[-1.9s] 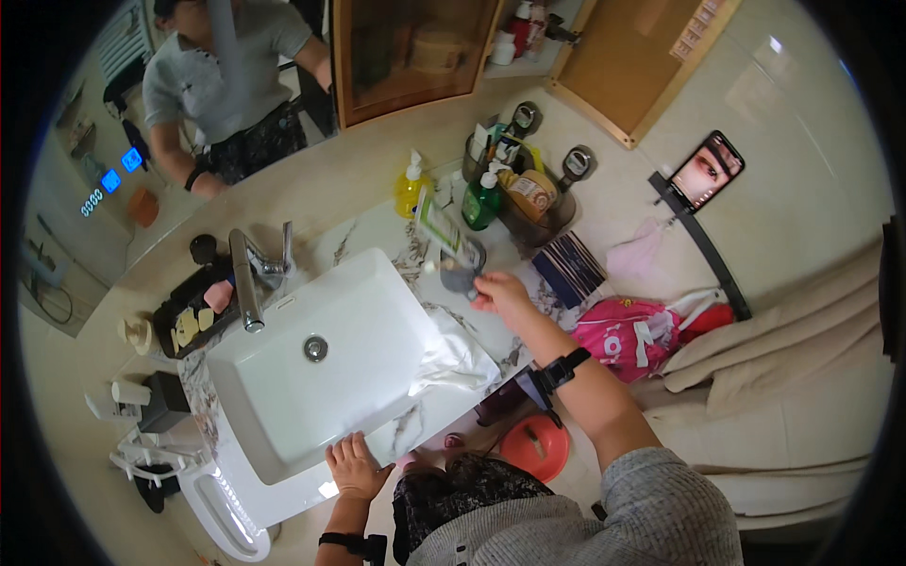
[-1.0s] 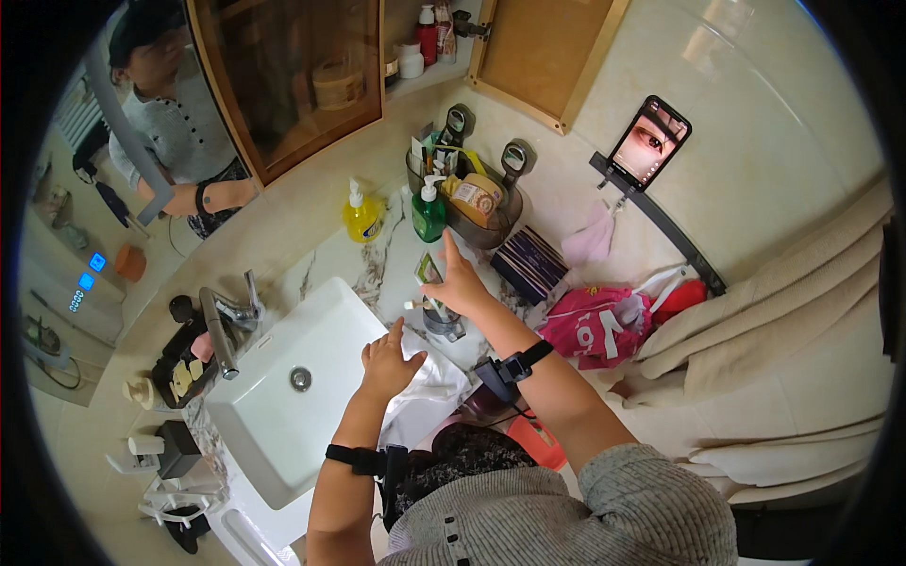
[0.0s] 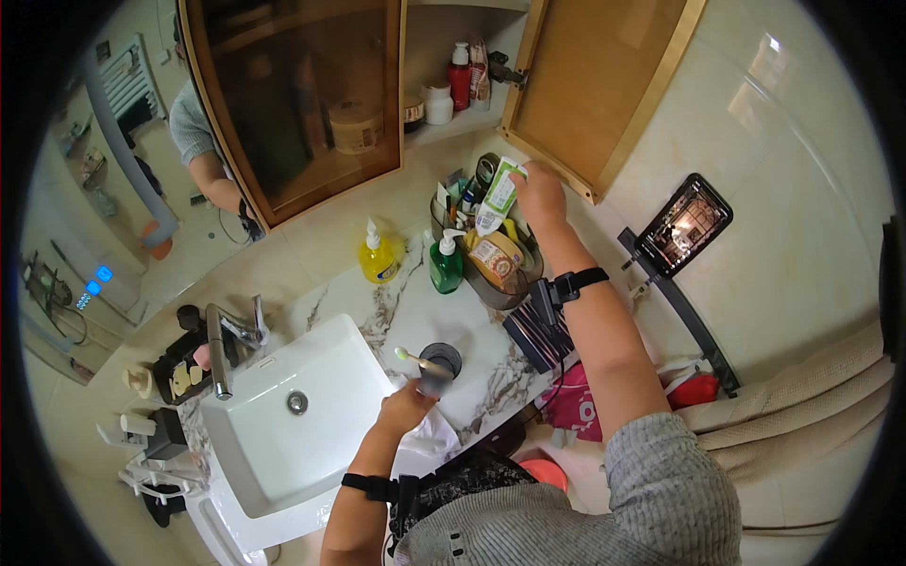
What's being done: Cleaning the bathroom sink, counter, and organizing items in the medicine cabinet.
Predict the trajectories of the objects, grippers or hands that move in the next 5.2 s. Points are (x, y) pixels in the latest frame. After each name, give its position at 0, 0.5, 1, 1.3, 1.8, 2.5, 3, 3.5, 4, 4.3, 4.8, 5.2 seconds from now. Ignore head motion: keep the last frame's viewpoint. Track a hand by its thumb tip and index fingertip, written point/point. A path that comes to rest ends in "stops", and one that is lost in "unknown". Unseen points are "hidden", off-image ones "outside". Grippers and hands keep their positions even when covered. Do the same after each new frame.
gray plastic mug: (439, 365) (433, 358) (446, 274) (481, 265) (517, 206) (381, 93) (380, 71) outside outside outside outside outside
cream toothbrush: (420, 362) (433, 343) (442, 234) (511, 242) (533, 148) (335, 52) (371, 12) outside outside outside outside outside
gold-framed glass cabinet door: (300, 99) (300, 99) (300, 99) (300, 99) (294, 61) (248, 68) (156, 65) (165, 32) (168, 40) (168, 40) (165, 48) (153, 65)
left hand: (434, 394)/(418, 381) (431, 381)/(428, 383) (468, 332)/(462, 302) (502, 333)/(514, 291) (342, 170)/(352, 169) (324, 280)/(337, 273) (312, 297)/(320, 288) stops
right hand: (511, 173)/(521, 168) (478, 270)/(476, 237) (470, 320)/(474, 288) (506, 278)/(506, 274) (543, 199)/(535, 204) (412, 51)/(413, 67) (422, 21)/(425, 44) outside outside outside outside outside

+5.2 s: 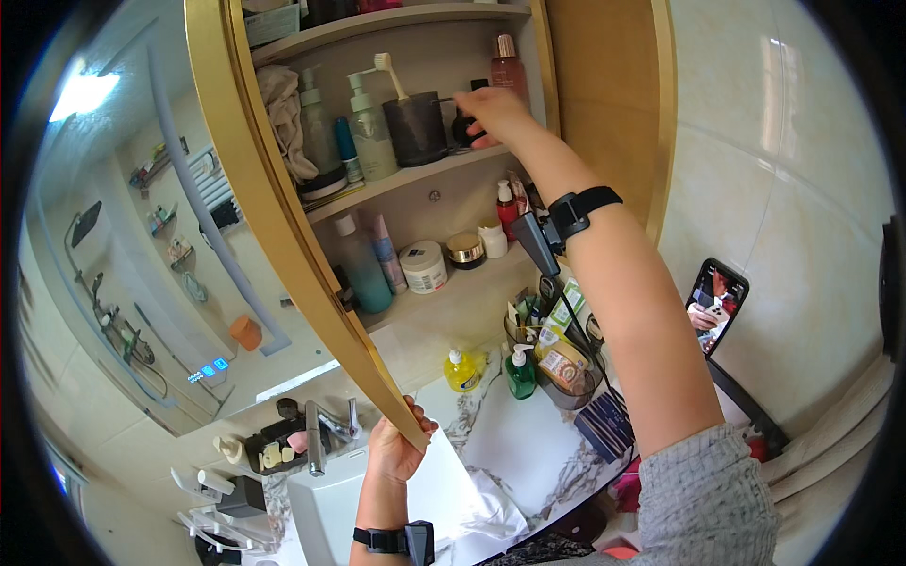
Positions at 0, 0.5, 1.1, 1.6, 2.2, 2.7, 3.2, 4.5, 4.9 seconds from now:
cream toothbrush: (395, 82) (400, 79) (386, 64) (396, 98) hidden hidden hidden hidden hidden
gold-framed glass cabinet door: (272, 226) (278, 222) (277, 219) (276, 237) (373, 239) (404, 296) stops
green pump bottle: (518, 374) (518, 374) (518, 374) (518, 374) (518, 374) (518, 374) (522, 366) (503, 348) (481, 360)
left hand: (404, 399)/(413, 396) (402, 400)/(412, 397) (403, 399)/(411, 397) (399, 403)/(408, 397) (434, 363)/(449, 357) (452, 374)/(450, 367) outside outside/(400, 555) outside/(393, 562)
right hand: (467, 93)/(471, 97) (496, 103)/(481, 94) (398, 88)/(398, 77) (422, 98)/(420, 93) (558, 418)/(550, 409) (542, 441)/(537, 433) (515, 384)/(541, 357) (517, 353)/(513, 338) (515, 379)/(511, 355)

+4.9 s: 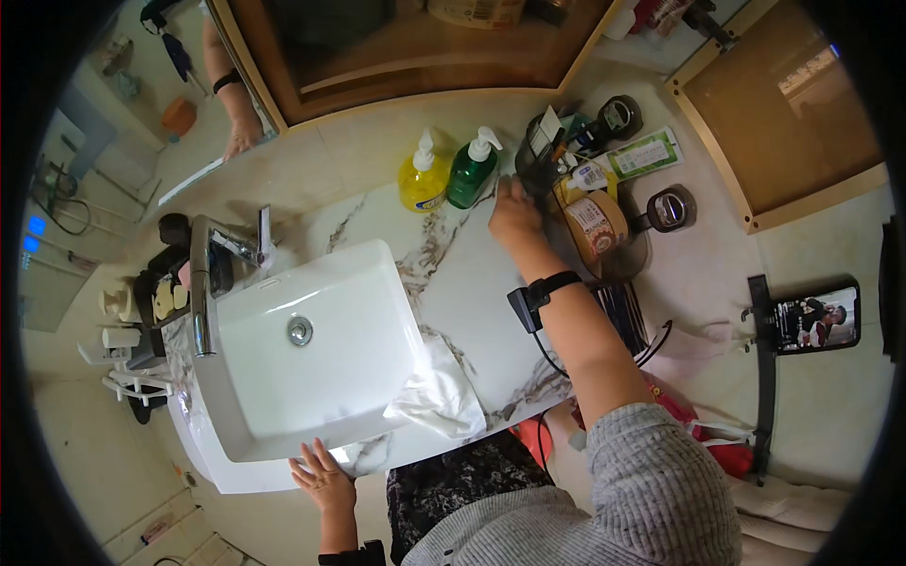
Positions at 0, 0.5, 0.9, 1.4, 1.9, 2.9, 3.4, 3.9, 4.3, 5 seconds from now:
green pump bottle: (471, 173) (471, 173) (471, 173) (471, 173) (471, 173) (469, 174) (486, 158) stops
yellow pump bottle: (422, 178) (422, 178) (422, 178) (422, 178) (422, 178) (422, 178) (422, 178) (459, 182) (493, 199) (493, 199)
small white tube: hidden hidden hidden (485, 251) (629, 253) hidden hidden hidden (613, 254) (613, 254)
white cleaning cloth: (437, 392) (437, 392) (437, 392) (437, 392) (437, 392) (437, 392) (437, 392) (437, 392) (437, 392) (434, 208)
left hand: (332, 465)/(312, 438) (332, 467)/(311, 438) (335, 469)/(311, 438) (341, 466)/(308, 434) (335, 458)/(309, 429) (340, 461)/(312, 431) (339, 456)/(316, 431) (339, 457)/(314, 431) (343, 460)/(314, 432) (349, 465)/(331, 437)
right hand: (500, 209)/(503, 175) (486, 204)/(504, 184) (488, 208)/(506, 189) (480, 283)/(496, 260) (626, 272)/(628, 268) (488, 125)/(492, 116) (485, 107)/(497, 88) (480, 136)/(472, 133) (453, 297)/(439, 261) (415, 220)/(438, 188)

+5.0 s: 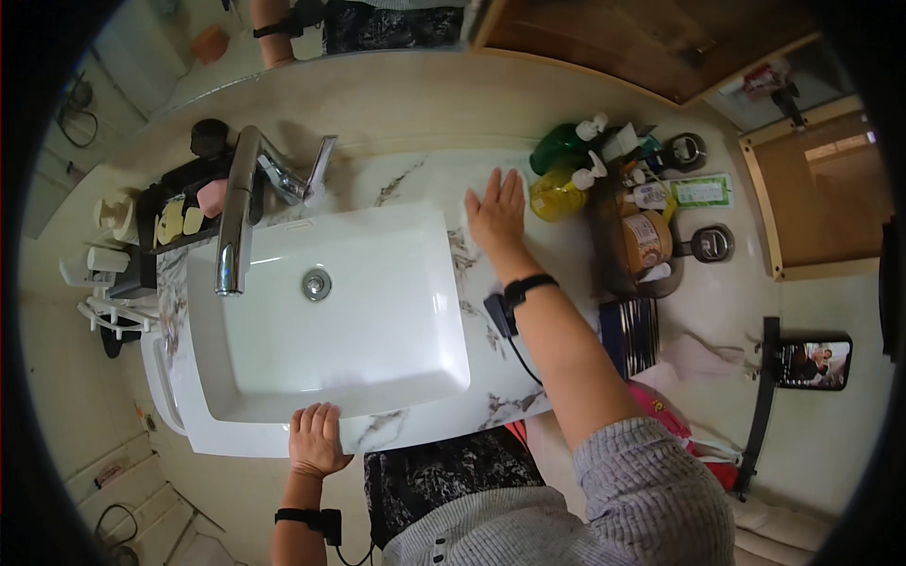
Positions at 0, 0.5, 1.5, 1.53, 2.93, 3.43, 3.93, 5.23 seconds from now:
white cleaning cloth: (488, 187) (392, 175) (344, 195) (357, 199) (220, 437) (252, 288) (192, 344) (452, 225)
left hand: (347, 437)/(335, 405) (350, 435)/(336, 404) (350, 435)/(335, 406) (350, 435)/(335, 405) (204, 458)/(174, 427) (213, 422)/(184, 400) (227, 406)/(185, 392) (215, 406)/(176, 390)
right hand: (470, 193)/(499, 168) (383, 188)/(391, 164) (327, 202)/(331, 180) (329, 207)/(327, 188) (228, 445)/(207, 432) (238, 302)/(241, 295) (179, 364)/(167, 351) (459, 202)/(461, 184)

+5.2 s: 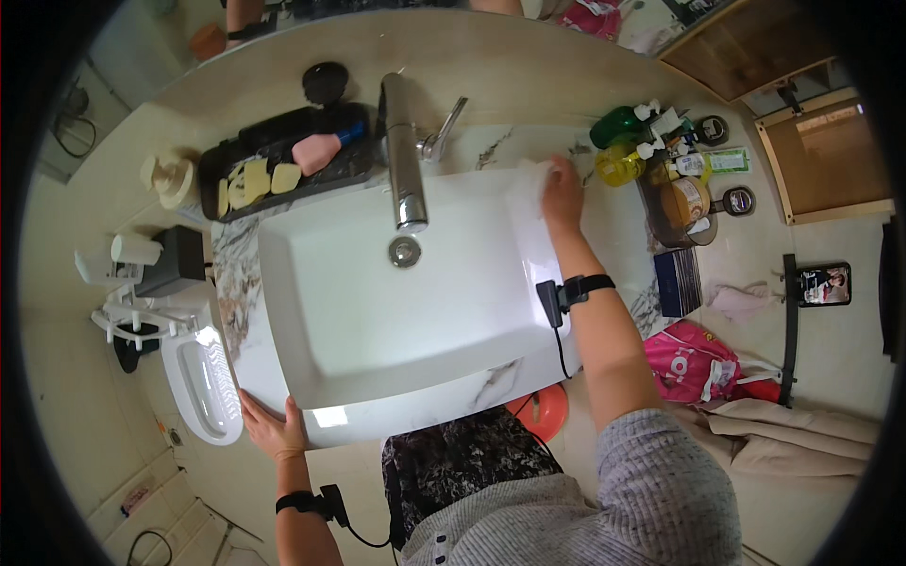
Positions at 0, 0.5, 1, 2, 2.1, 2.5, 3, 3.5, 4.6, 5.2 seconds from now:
white cleaning cloth: (532, 191) (434, 180) (387, 168) (409, 118) (414, 135) (467, 301) (452, 387) (249, 349) (610, 306) (561, 221)
left hand: (286, 398)/(237, 387) (285, 398)/(236, 388) (288, 394)/(238, 384) (287, 393)/(238, 386) (286, 389)/(236, 382) (283, 383)/(236, 378) (267, 384)/(237, 375) (232, 458)/(233, 439) (409, 370)/(407, 363) (404, 378)/(401, 374)
right hand: (546, 169)/(544, 154) (446, 194)/(430, 182) (404, 163)/(380, 149) (414, 101)/(405, 91) (417, 134)/(412, 114) (490, 286)/(479, 268) (440, 421)/(417, 405) (247, 373)/(233, 359) (591, 314)/(614, 295) (550, 238)/(565, 207)

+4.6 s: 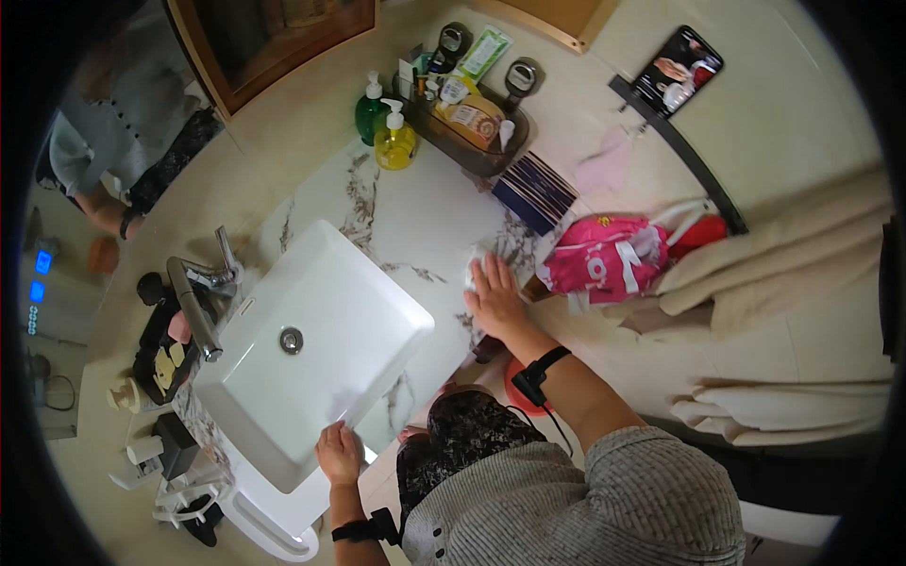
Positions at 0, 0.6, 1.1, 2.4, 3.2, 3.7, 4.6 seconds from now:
white cleaning cloth: (481, 266) (384, 231) (380, 178) (485, 248) (342, 439) (323, 450) (242, 459)
left hand: (344, 425)/(343, 420) (346, 433)/(346, 431) (349, 433)/(348, 432) (343, 427)/(338, 422) (344, 460)/(326, 438) (370, 443)/(349, 417) (246, 457)/(226, 451)
right hand: (468, 285)/(478, 254) (383, 252)/(381, 217) (372, 204)/(386, 176) (487, 280)/(481, 253) (348, 473)/(329, 448) (422, 449)/(406, 431) (469, 428)/(467, 418)

